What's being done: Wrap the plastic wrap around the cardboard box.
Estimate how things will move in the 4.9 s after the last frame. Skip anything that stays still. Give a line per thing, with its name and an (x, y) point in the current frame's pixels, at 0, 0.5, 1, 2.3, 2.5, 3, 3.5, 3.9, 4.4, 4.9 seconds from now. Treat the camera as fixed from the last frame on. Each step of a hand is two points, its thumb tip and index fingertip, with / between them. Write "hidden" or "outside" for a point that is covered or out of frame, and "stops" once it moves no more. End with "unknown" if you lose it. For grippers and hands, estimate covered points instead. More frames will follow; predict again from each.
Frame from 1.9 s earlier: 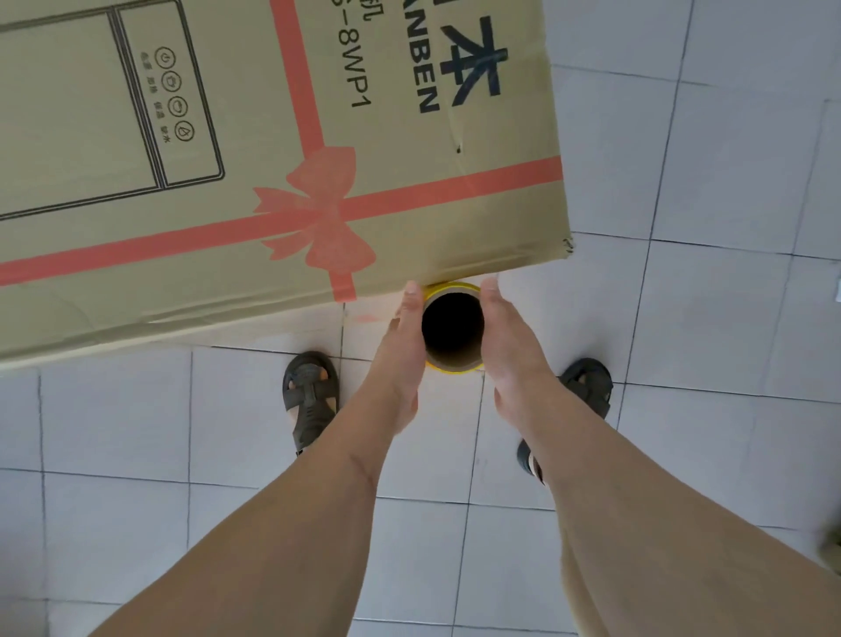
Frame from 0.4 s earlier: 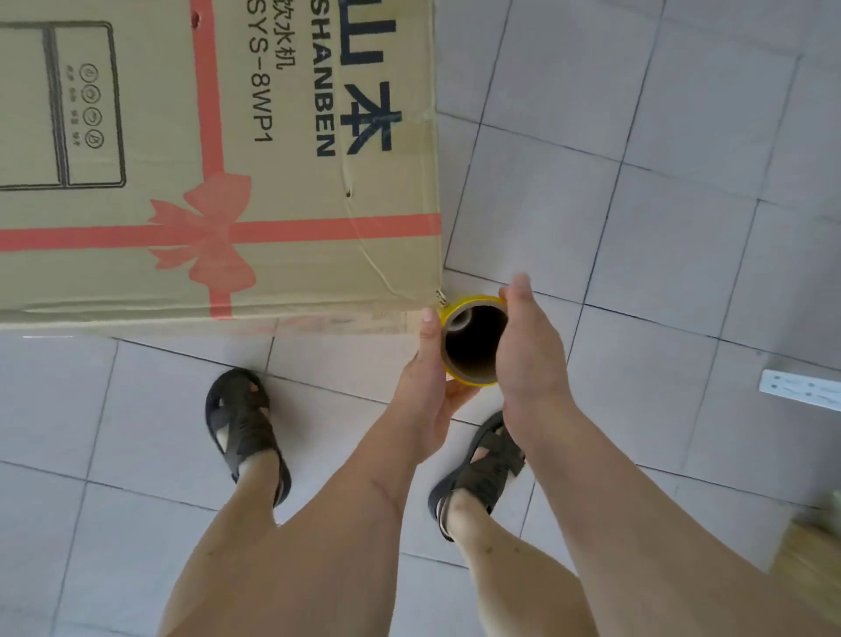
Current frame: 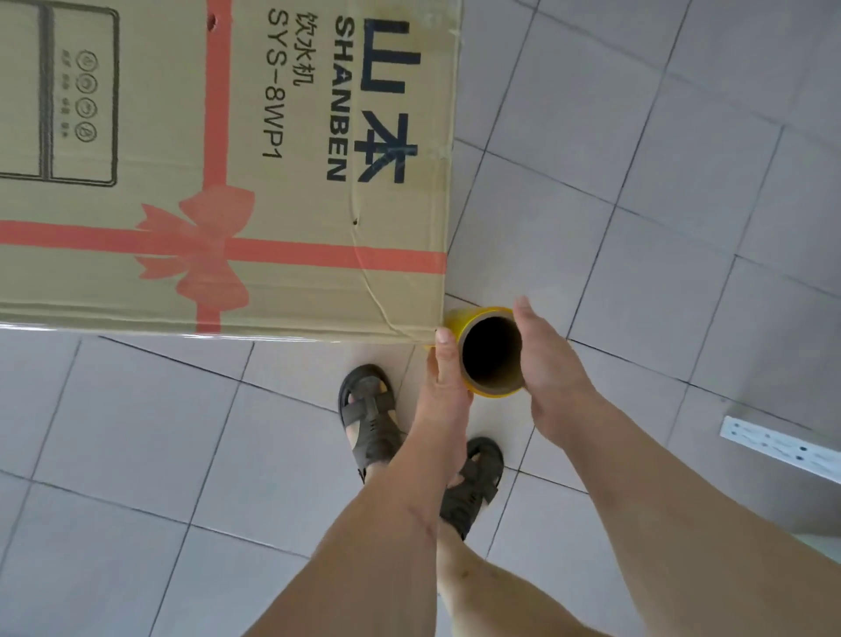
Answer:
yellow roll of plastic wrap: (490, 351) (494, 316) (505, 296) (534, 201) (532, 181) (546, 132) (532, 86) (538, 57) (528, 8) outside
left hand: (447, 321)/(457, 329) (446, 311)/(447, 305) (464, 273)/(478, 283) (484, 202)/(517, 207) (488, 190)/(510, 186) (499, 115)/(510, 163) (486, 102)/(511, 110) (493, 53)/(512, 80) outside/(510, 32) outside/(466, 11)
right hand: (517, 297)/(509, 305) (501, 248)/(484, 273) (510, 229)/(495, 245) (518, 104)/(499, 155) (518, 94)/(500, 141) (534, 47)/(515, 94) (520, 7)/(501, 38) outside/(500, 37) outside/(489, 18) outside

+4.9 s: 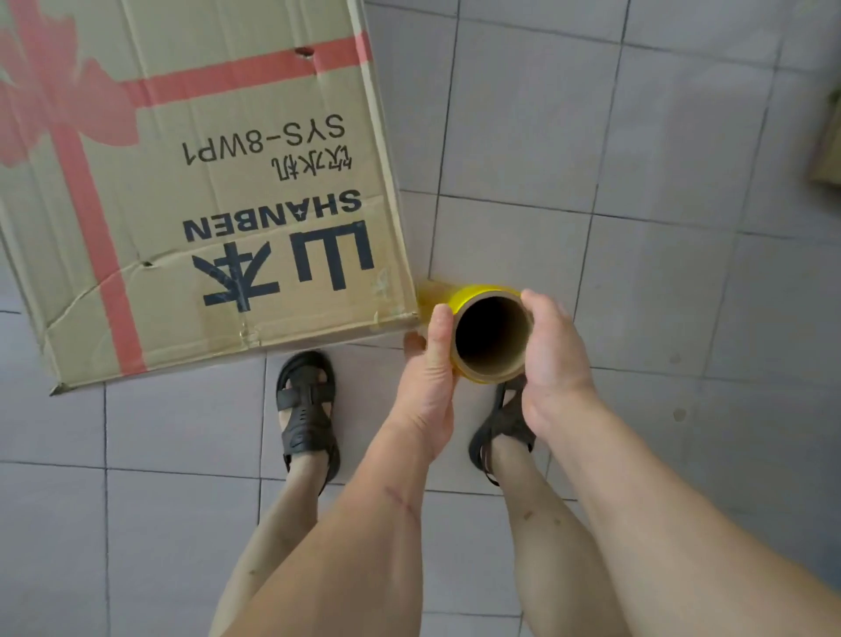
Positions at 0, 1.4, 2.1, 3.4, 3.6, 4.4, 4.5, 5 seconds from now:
yellow roll of plastic wrap: (485, 332) (493, 242) (478, 196) (478, 119) (476, 103) (452, 31) (450, 18) outside
left hand: (458, 298)/(459, 316) (441, 221)/(482, 241) (434, 184)/(474, 194) (429, 148)/(465, 122) (417, 104)/(461, 105) (411, 37)/(438, 60) (417, 27)/(447, 39) outside
right hand: (515, 282)/(507, 291) (502, 172)/(486, 199) (443, 97)/(447, 168) (407, 55)/(422, 97) (429, 34)/(432, 81) outside/(423, 27) outside outside

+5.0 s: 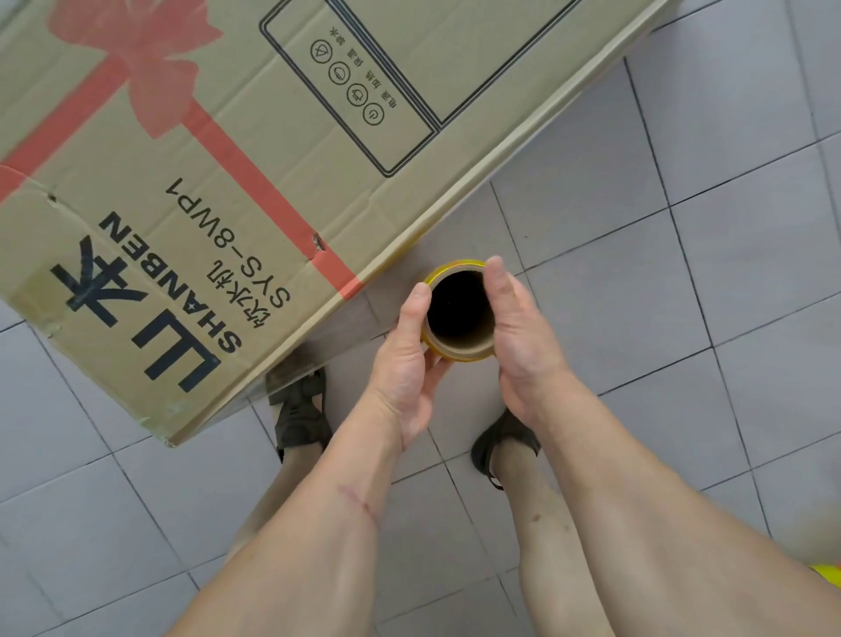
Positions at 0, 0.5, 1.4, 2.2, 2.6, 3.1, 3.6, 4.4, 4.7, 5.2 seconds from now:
yellow roll of plastic wrap: (459, 310) (482, 296) (514, 263) (568, 223) (579, 221) (625, 166) (659, 116) (673, 87) (696, 78) (740, 30)
left hand: (431, 287)/(458, 297) (450, 269)/(471, 278) (476, 241)/(513, 263) (520, 201)/(562, 200) (542, 212)/(561, 214) (572, 153)/(609, 170) (646, 94)/(653, 135) (634, 47)/(665, 78) (668, 20)/(674, 93) outside/(719, 40)
right hand: (481, 255)/(464, 275) (517, 243)/(488, 265) (540, 189)/(523, 234) (602, 149)/(565, 176) (629, 117)/(583, 160) (685, 49)/(619, 112) (722, 5)/(662, 58) (725, 17)/(678, 55) (740, 1)/(702, 27) outside

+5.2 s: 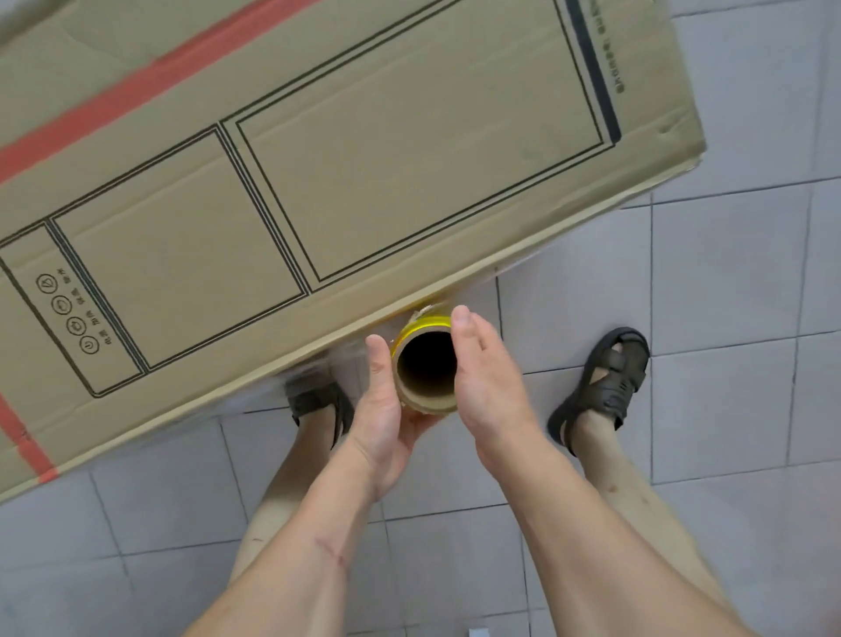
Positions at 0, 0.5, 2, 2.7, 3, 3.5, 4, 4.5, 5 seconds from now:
yellow roll of plastic wrap: (427, 364) (466, 358) (542, 331) (586, 299) (611, 296) (645, 273) (701, 245) (719, 224) (729, 216)
left hand: (378, 334)/(441, 345) (416, 320)/(435, 328) (501, 281)/(517, 315) (554, 242)/(564, 278) (581, 258)/(600, 279) (624, 236)/(628, 257) (690, 206)/(677, 231) (734, 175)/(669, 214) (694, 202)/(701, 217)
right hand: (462, 308)/(449, 309) (495, 305)/(478, 314) (605, 256)/(551, 277) (634, 258)/(597, 261) (675, 232)/(626, 241) (713, 214)/(653, 227) (755, 188)/(686, 210) (766, 176)/(729, 182) (779, 137)/(717, 167)

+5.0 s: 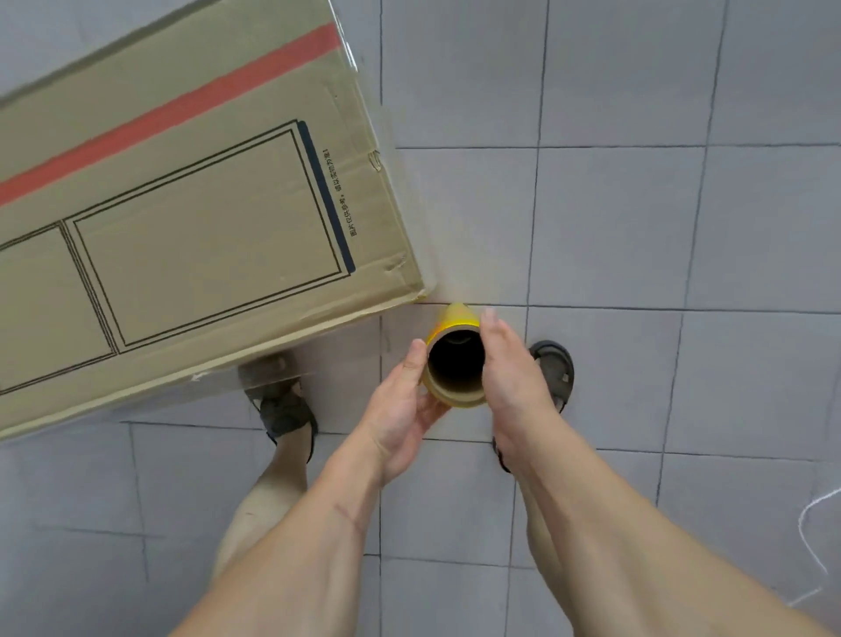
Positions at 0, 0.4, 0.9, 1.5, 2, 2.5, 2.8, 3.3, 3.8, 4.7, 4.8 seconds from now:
yellow roll of plastic wrap: (457, 361) (484, 334) (479, 297) (490, 230) (495, 208) (484, 200) (489, 180) (476, 169) (457, 143) (460, 66) (458, 66)
left hand: (423, 345)/(453, 353) (447, 303)/(478, 319) (435, 294)/(495, 292) (448, 243)/(493, 234) (443, 228)/(476, 217) (443, 217)/(475, 216) (462, 218)/(485, 200) (447, 209)/(460, 192) (417, 176)/(440, 167) (428, 109)/(444, 107) (425, 108)/(441, 106)
right hand: (481, 310)/(468, 315) (497, 289)/(486, 300) (471, 249)/(493, 244) (472, 169)/(482, 172) (481, 152)/(485, 156) (459, 149)/(468, 154) (454, 133)/(455, 135) (424, 135)/(439, 148) (409, 129)/(406, 124) (400, 17)/(413, 40) (387, 6)/(424, 55)

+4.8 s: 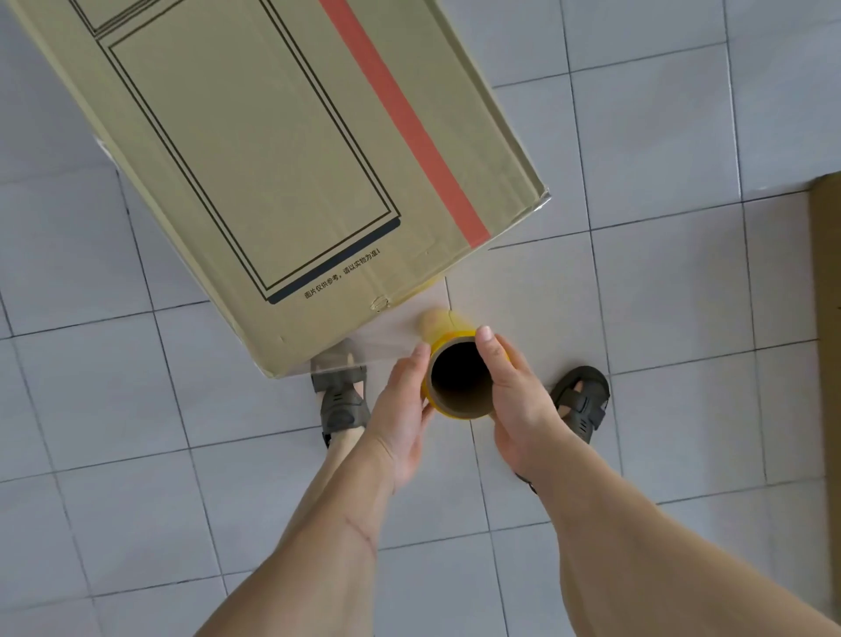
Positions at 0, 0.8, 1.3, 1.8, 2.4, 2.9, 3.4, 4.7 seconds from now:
yellow roll of plastic wrap: (460, 370) (496, 344) (516, 330) (555, 305) (577, 259) (627, 232) (642, 193) (653, 126)
left hand: (424, 345)/(442, 348) (456, 311)/(475, 329) (474, 285)/(490, 312) (516, 274)/(530, 292) (538, 225)/(534, 251) (599, 183)/(583, 227) (611, 159)/(598, 195) (604, 128)/(623, 135)
right hand: (471, 320)/(475, 330) (512, 292)/(516, 292) (528, 275)/(536, 283) (564, 248)/(557, 258) (590, 209)/(576, 220) (638, 168)/(615, 199) (674, 113)/(626, 162) (641, 71)/(629, 83)

